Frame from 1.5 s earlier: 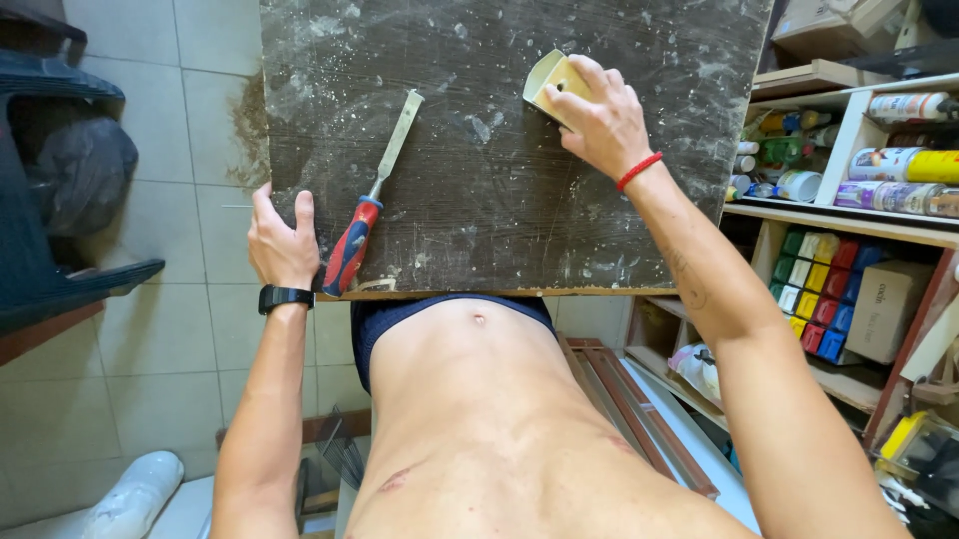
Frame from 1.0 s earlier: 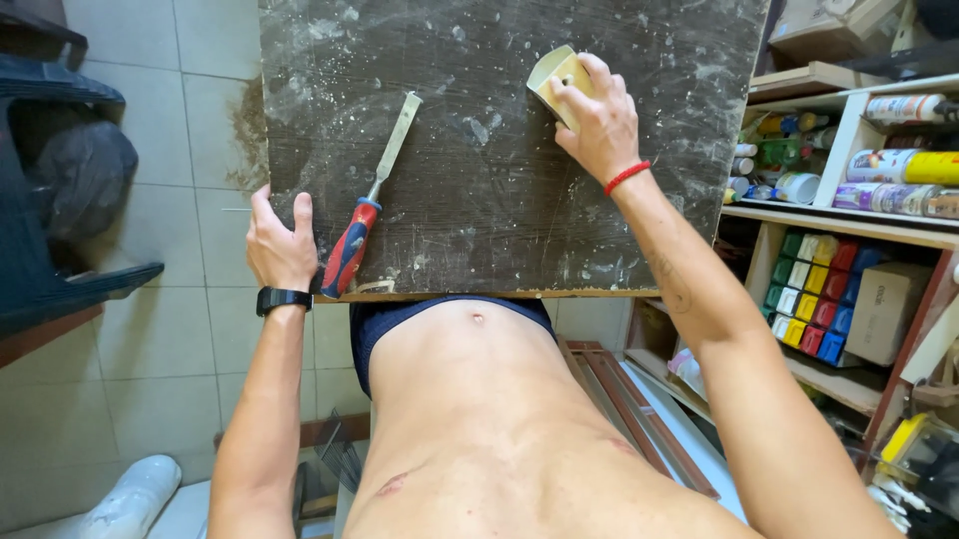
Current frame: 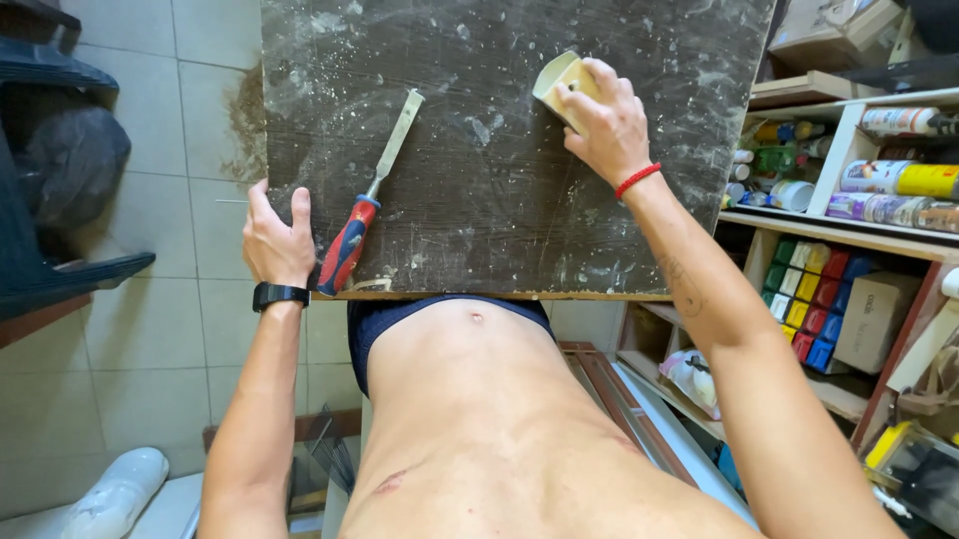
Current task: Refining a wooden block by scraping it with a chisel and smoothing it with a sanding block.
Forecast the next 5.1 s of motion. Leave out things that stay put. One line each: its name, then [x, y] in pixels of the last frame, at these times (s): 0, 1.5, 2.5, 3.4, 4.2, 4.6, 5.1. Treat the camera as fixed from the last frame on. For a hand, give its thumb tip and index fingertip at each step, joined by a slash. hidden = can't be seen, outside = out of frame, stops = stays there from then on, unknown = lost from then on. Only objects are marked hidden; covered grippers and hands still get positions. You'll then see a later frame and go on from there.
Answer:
wooden sanding block with sandpaper disc: [572, 91] [566, 76] [510, 148] [510, 139] [504, 129] [520, 119] [657, 164]
right hand: [570, 127]/[567, 95] [562, 112]/[561, 81] [502, 180]/[494, 154] [507, 168]/[498, 143] [501, 157]/[493, 129] [511, 143]/[511, 117] [641, 161]/[661, 138]

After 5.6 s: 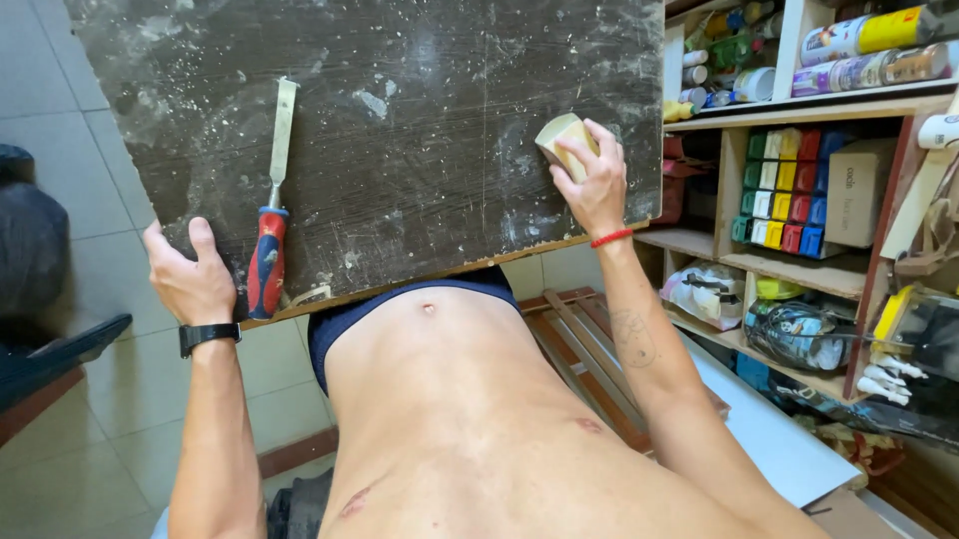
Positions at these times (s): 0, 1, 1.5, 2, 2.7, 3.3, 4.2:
wooden sanding block with sandpaper disc: [572, 148] [552, 148] [540, 155] [541, 164] [538, 163] [526, 180] [543, 130]
right hand: [556, 168]/[561, 144] [536, 169]/[542, 147] [528, 176]/[529, 157] [530, 189]/[530, 167] [525, 188]/[526, 167] [518, 206]/[518, 185] [533, 154]/[535, 133]

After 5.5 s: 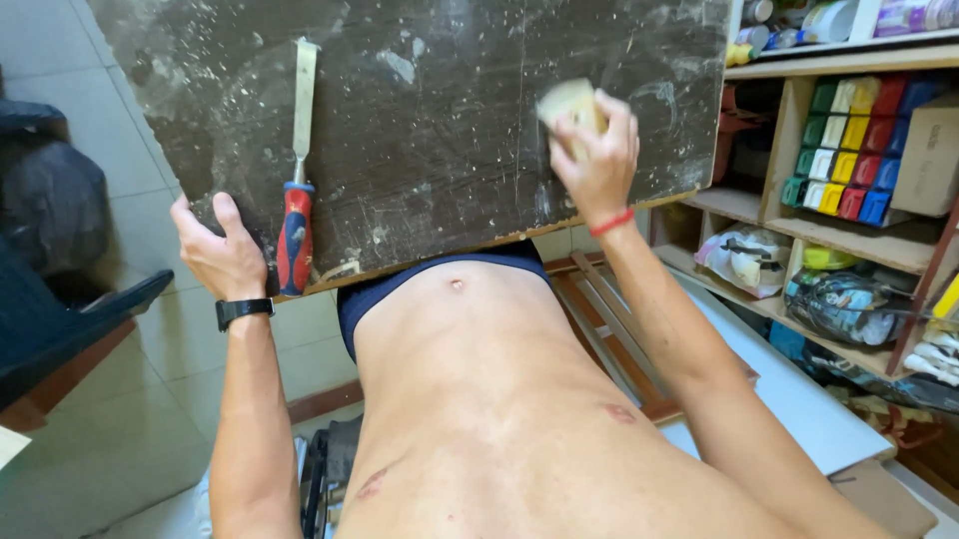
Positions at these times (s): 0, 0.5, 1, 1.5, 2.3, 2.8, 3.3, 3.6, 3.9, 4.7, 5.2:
wooden sanding block with sandpaper disc: [575, 120] [569, 133] [605, 83] [608, 95] stops
chisel with red and blue handle: [298, 172] [298, 172] [298, 172] [335, 169] [358, 171] [352, 169] [333, 173] [339, 171] [452, 182] [481, 162] [474, 150]
left hand: [214, 199]/[187, 195] [214, 200]/[187, 195] [285, 201]/[242, 184] [359, 193]/[337, 184] [378, 196]/[355, 182] [373, 192]/[349, 182] [356, 201]/[334, 179] [353, 199]/[344, 170] [447, 187]/[436, 199] [560, 174]/[524, 188] [549, 165]/[518, 180]
right hand: [556, 136]/[562, 128] [553, 154]/[555, 139] [564, 91]/[600, 49] [424, 254]/[412, 220] [433, 252]/[422, 224] [414, 259]/[402, 227] [360, 265]/[355, 207] [366, 256]/[364, 213] [486, 248]/[473, 192] [508, 226]/[513, 210] [506, 218]/[515, 211]

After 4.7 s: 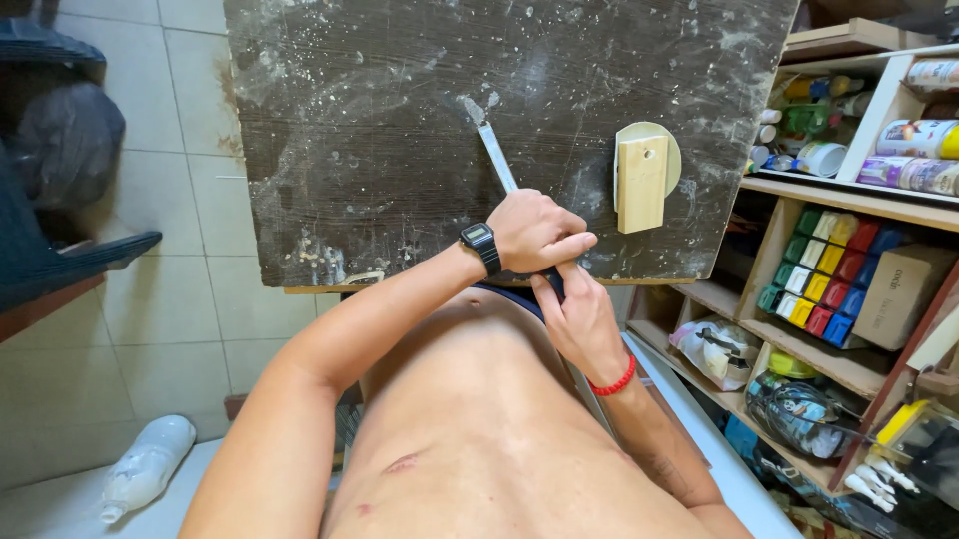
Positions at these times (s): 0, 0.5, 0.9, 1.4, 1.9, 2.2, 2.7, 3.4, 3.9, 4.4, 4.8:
chisel with red and blue handle: [524, 213] [521, 201] [524, 204] [521, 209] [515, 199] [511, 181] [517, 207] [508, 188] [511, 198] [512, 216] [509, 212]
left hand: [596, 240]/[558, 245] [587, 230]/[553, 236] [594, 228]/[558, 235] [589, 230]/[559, 240] [581, 220]/[556, 228] [575, 200]/[545, 209] [580, 220]/[553, 229] [573, 203]/[546, 211] [573, 215]/[551, 224] [573, 227]/[546, 237] [572, 225]/[547, 235]
right hand: [536, 274]/[541, 261] [536, 267]/[543, 262] [539, 266]/[547, 258] [534, 268]/[542, 263] [528, 262]/[537, 256] [521, 250]/[531, 238] [528, 267]/[538, 259] [517, 252]/[528, 241] [524, 261]/[532, 250] [522, 275]/[531, 262] [521, 274]/[532, 262]

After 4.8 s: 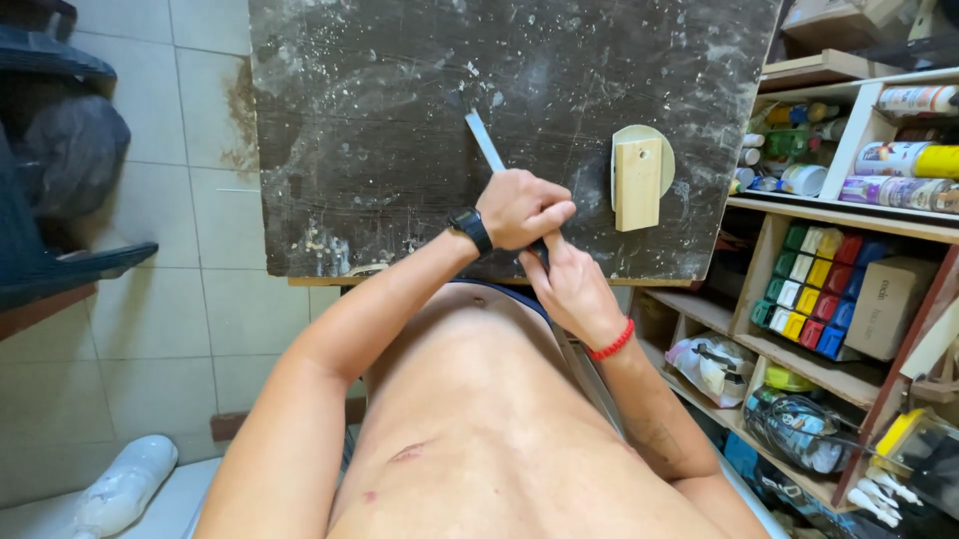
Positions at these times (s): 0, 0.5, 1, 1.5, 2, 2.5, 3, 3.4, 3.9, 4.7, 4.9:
chisel with red and blue handle: [512, 196] [513, 188] [515, 185] [521, 199] [535, 196] [529, 169] [532, 170] [534, 172] [540, 196] [541, 187] [541, 185]
left hand: [574, 207]/[549, 220] [576, 203]/[548, 215] [576, 198]/[548, 209] [583, 209]/[557, 219] [597, 208]/[571, 220] [590, 184]/[567, 195] [595, 178]/[569, 191] [599, 181]/[569, 195] [603, 204]/[574, 218] [604, 197]/[574, 211] [605, 198]/[574, 210]
right hand: [524, 255]/[535, 246] [524, 250]/[533, 237] [524, 247]/[533, 231] [531, 257]/[541, 249] [542, 254]/[553, 244] [536, 229]/[547, 218] [536, 227]/[550, 209] [540, 231]/[552, 213] [549, 252]/[560, 237] [547, 243]/[559, 232] [548, 243]/[557, 231]

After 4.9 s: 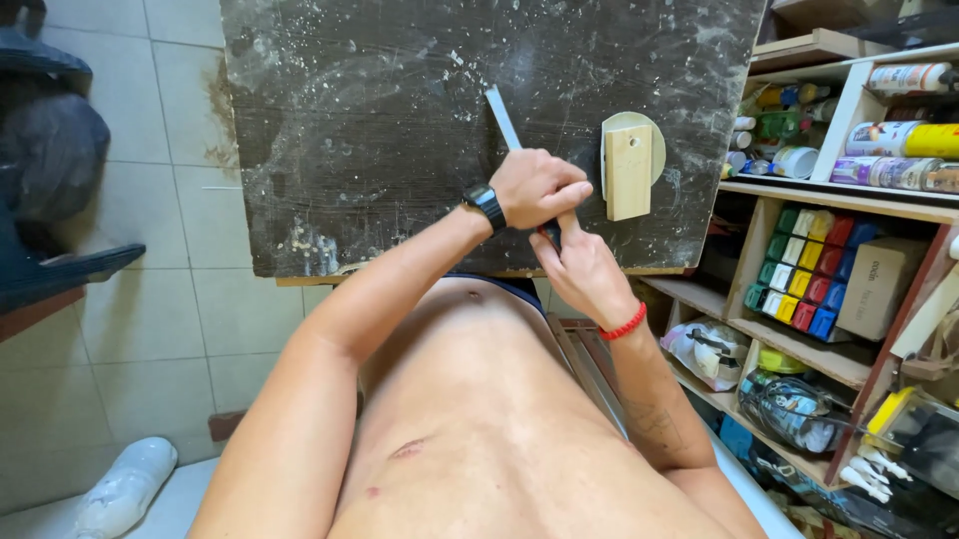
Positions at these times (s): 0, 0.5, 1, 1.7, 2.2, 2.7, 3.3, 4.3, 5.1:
chisel with red and blue handle: [527, 177] [526, 179] [522, 174] [522, 184] [507, 173] [507, 166] [505, 143] [487, 167] [491, 172]
left hand: [592, 187]/[562, 201] [590, 191]/[566, 204] [587, 185]/[561, 199] [588, 191]/[560, 205] [572, 182]/[547, 196] [572, 175]/[545, 188] [573, 160]/[547, 172] [553, 182]/[531, 195] [553, 185]/[531, 200]
right hand: [536, 235]/[545, 223] [535, 238]/[547, 226] [530, 234]/[542, 224] [535, 243]/[545, 231] [516, 236]/[529, 222] [518, 227]/[531, 217] [515, 209]/[528, 198] [505, 235]/[519, 232] [504, 238]/[520, 238]

